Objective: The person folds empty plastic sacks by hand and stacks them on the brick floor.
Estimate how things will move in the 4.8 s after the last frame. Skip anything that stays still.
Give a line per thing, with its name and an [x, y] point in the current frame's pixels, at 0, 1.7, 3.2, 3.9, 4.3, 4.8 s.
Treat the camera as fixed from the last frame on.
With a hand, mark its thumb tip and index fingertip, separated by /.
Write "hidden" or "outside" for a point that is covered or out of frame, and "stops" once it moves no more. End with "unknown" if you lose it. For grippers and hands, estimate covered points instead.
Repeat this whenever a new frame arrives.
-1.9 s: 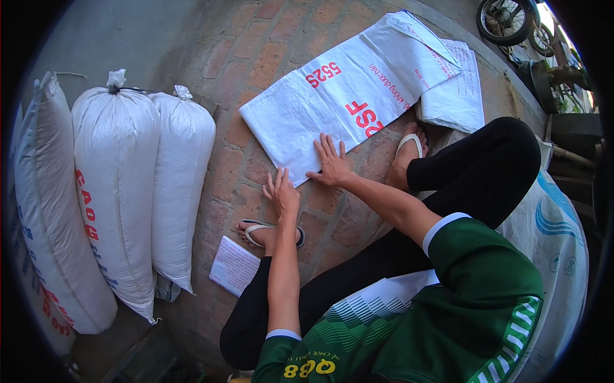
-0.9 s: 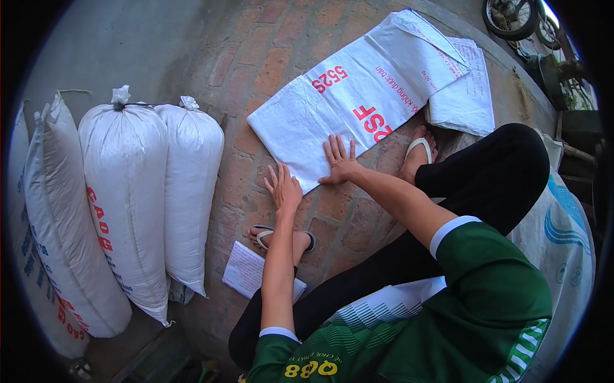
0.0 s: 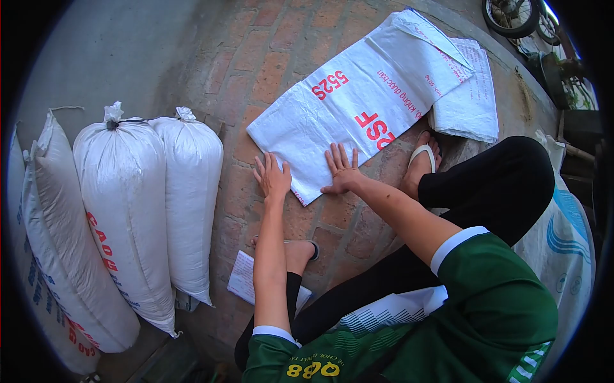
white plastic sack printed 552SF: [355, 105] [355, 106] [357, 114] [357, 111] [355, 115] [376, 103]
left hand: [284, 163]/[269, 154] [271, 140]/[252, 133] [303, 203]/[302, 206] [302, 194]/[299, 193] [302, 177]/[297, 175] [380, 182]/[378, 172]

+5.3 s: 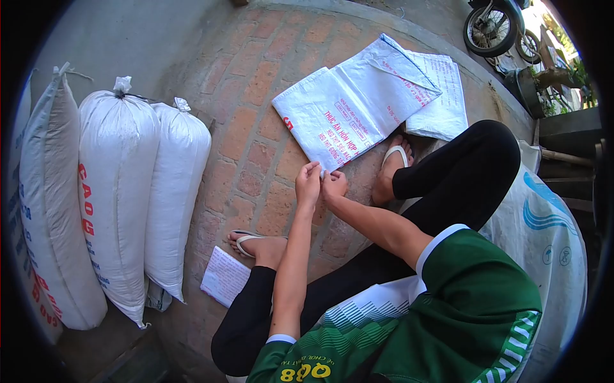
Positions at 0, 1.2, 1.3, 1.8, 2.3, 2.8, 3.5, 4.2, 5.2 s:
white plastic sack printed 552SF: [353, 105] [326, 130] [320, 133] [321, 133] [320, 133] [318, 130] [349, 130] [342, 129] [298, 155]
left hand: [319, 165]/[318, 161] [268, 183]/[267, 183] [259, 184]/[259, 184] [259, 189]/[259, 189] [264, 190]/[261, 190] [270, 164]/[266, 164] [371, 181]/[372, 173] [350, 175]/[349, 170] [275, 179]/[270, 175]
right hand: [326, 170]/[332, 173] [318, 166]/[317, 175] [324, 163]/[322, 171] [330, 165]/[332, 171] [328, 166]/[333, 162] [315, 184]/[319, 173] [324, 187]/[330, 183] [315, 181]/[319, 179] [317, 183]/[324, 198]

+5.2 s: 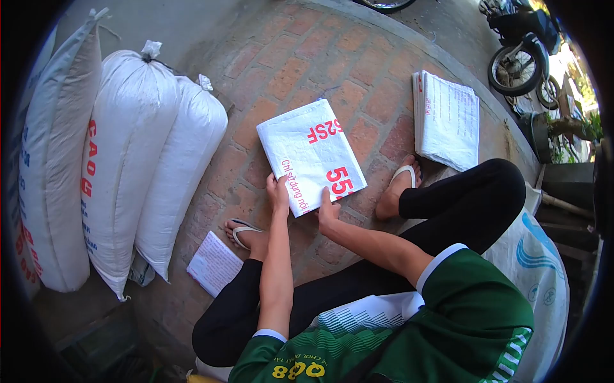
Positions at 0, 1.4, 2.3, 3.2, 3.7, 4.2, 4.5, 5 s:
white plastic sack printed 552SF: [311, 156] [103, 274] [191, 309] [191, 293] [209, 261] stops
left hand: [285, 175]/[280, 170] [105, 300]/[102, 290] [213, 308]/[213, 304] [216, 299]/[214, 296] [216, 273]/[213, 272] [206, 215]/[206, 207] [261, 169]/[260, 156] [316, 170]/[315, 159]
right hand: [325, 187]/[328, 203] [252, 203]/[251, 207] [316, 191]/[312, 194] [306, 196]/[303, 199] [310, 187]/[307, 190] [389, 134]/[385, 134] [424, 143]/[411, 145] [429, 149]/[426, 155]

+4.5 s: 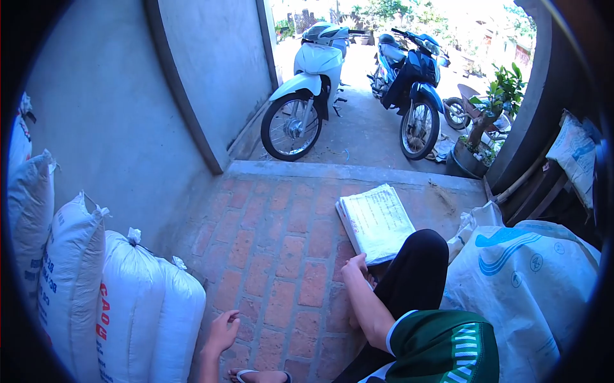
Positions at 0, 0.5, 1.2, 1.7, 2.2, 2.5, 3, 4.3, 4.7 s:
white plastic sack with red band: [378, 223] [378, 222] [378, 224] [378, 223] [378, 223] [378, 223] [377, 223] [245, 268] [238, 281]
left hand: [238, 322]/[236, 314] [278, 313]/[276, 306] [278, 312]/[275, 305] [278, 313]/[276, 306] [279, 313]/[277, 306] [279, 313]/[277, 306] [279, 313]/[277, 305] [266, 301]/[263, 298] [261, 304]/[256, 309]
right hand: [364, 255]/[355, 261] [370, 256]/[372, 261] [366, 258]/[375, 260] [366, 258]/[376, 260] [369, 256]/[377, 260] [369, 256]/[375, 261] [367, 248]/[366, 254] [266, 310]/[264, 291] [265, 317]/[264, 293]

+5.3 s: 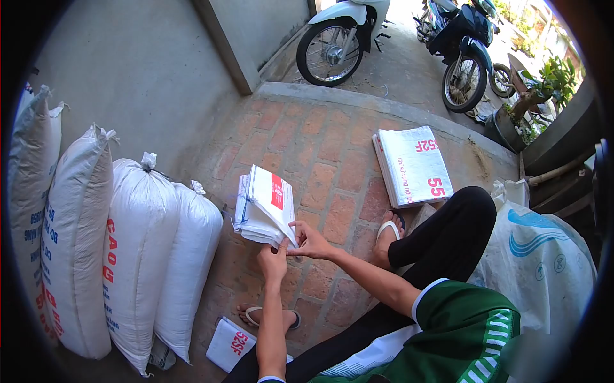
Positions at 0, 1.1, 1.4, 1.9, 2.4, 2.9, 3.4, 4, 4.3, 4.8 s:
white plastic sack with red band: [265, 206] [266, 204] [267, 207] [271, 213] [290, 205] [296, 206] [288, 210] [291, 192] [306, 189] [313, 180]
left hand: [287, 239]/[278, 240] [283, 238]/[279, 237] [273, 237]/[280, 237] [256, 242]/[269, 237] [262, 243]/[271, 242] [262, 243]/[245, 247] [300, 246]/[284, 241] [242, 248]/[239, 246] [249, 253]/[245, 251] [298, 254]/[290, 245]
right hand: [288, 253]/[290, 224] [291, 245]/[292, 226] [294, 238]/[294, 225] [300, 233]/[297, 227] [325, 214]/[320, 215] [317, 222]/[319, 220] [306, 229]/[303, 226] [325, 199]/[325, 198] [335, 189]/[334, 186] [332, 199]/[330, 194]

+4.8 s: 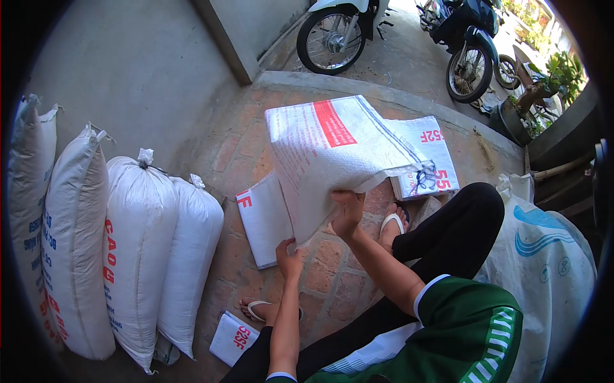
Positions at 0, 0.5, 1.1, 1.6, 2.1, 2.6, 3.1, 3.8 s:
white plastic sack with red band: [315, 172] [336, 170] [326, 195] [339, 192] [353, 184] stops
left hand: [300, 248]/[292, 238] [270, 245]/[263, 237] [207, 265]/[201, 266] [237, 252]/[230, 250] [275, 240]/[275, 236] [286, 252]/[278, 248] [290, 256]/[284, 251] [297, 263]/[289, 254]
right hand: [334, 194]/[332, 189] [402, 155]/[399, 154] [438, 153]/[453, 157] [291, 208]/[289, 204] [306, 209]/[310, 202] [327, 218]/[327, 204] [329, 219]/[332, 211] [329, 217]/[333, 209]

